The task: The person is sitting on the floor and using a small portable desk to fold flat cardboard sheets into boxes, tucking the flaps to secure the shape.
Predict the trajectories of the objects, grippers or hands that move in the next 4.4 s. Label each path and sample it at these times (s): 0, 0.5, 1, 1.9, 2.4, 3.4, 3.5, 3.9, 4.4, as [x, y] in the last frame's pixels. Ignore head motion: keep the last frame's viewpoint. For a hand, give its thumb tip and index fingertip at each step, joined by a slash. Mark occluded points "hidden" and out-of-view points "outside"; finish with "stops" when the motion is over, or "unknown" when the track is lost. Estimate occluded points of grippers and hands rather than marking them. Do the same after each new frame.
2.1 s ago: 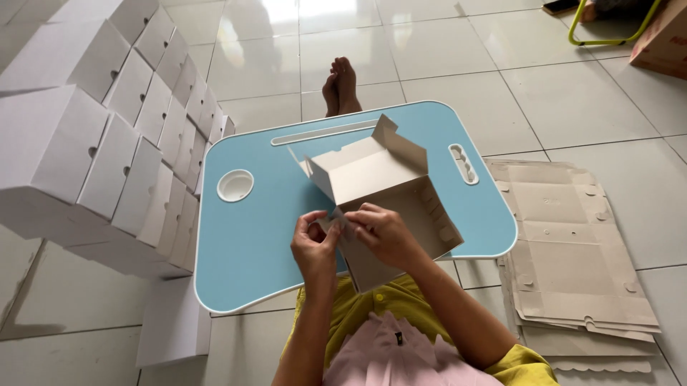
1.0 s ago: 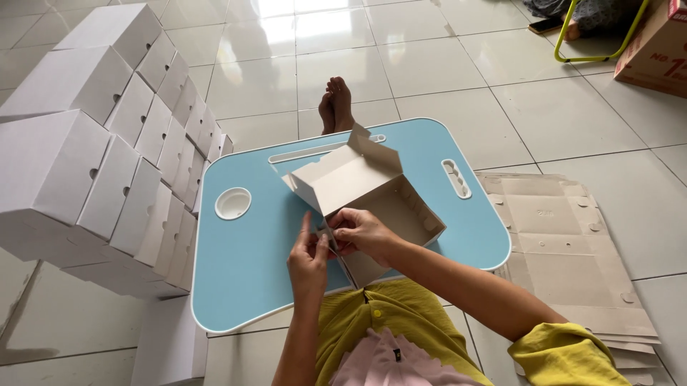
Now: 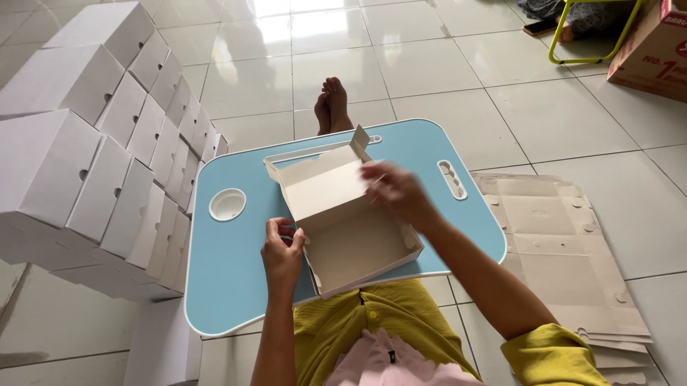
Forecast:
white folding cardboard box: [341, 210] [347, 212] [346, 211] [346, 212] [348, 211] [349, 207] [351, 211] [352, 233] [342, 237]
left hand: [298, 231]/[289, 224] [305, 234]/[292, 207] [303, 232]/[291, 207] [317, 226]/[293, 203] [285, 190]/[286, 179] [303, 209]/[302, 197] [300, 210]/[301, 203] [332, 255]/[339, 244] [390, 267]/[389, 256]
right hand: [372, 181]/[361, 167] [383, 176]/[381, 165] [383, 191]/[394, 160] [389, 186]/[386, 163] [399, 169]/[381, 159] [386, 192]/[405, 163] [387, 195]/[406, 166] [386, 241]/[412, 222] [388, 258]/[401, 245]

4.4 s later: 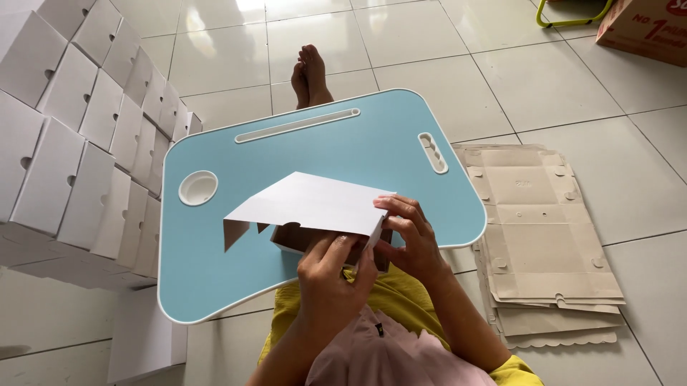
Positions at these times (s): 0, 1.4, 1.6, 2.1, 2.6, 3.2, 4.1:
white folding cardboard box: [317, 217] [312, 221] [312, 220] [317, 220] [319, 222] [297, 211] [294, 210]
left hand: [366, 246]/[365, 235] [368, 227]/[370, 232] [367, 228]/[368, 231] [378, 229]/[378, 230] [380, 230]/[382, 231] [353, 210]/[350, 209] [350, 211]/[353, 209]
right hand: [367, 236]/[381, 222] [384, 224]/[377, 215] [382, 224]/[376, 217] [382, 222]/[381, 213] [383, 220]/[384, 211] [372, 203]/[371, 193] [369, 206]/[367, 198]

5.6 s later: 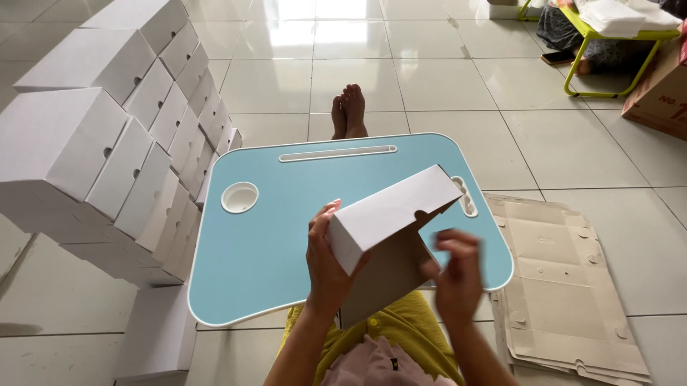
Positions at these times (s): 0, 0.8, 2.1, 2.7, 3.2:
white folding cardboard box: [390, 238] [395, 243] [395, 238] [392, 239] [390, 253]
left hand: [373, 246]/[332, 215] [355, 268]/[354, 264] [348, 261]/[345, 256] [349, 259]/[310, 231] [347, 262]/[322, 211]
right hand: [424, 261]/[439, 249] [407, 254]/[409, 257] [360, 269]/[362, 261] [347, 254]/[344, 257] [469, 255]/[467, 237]

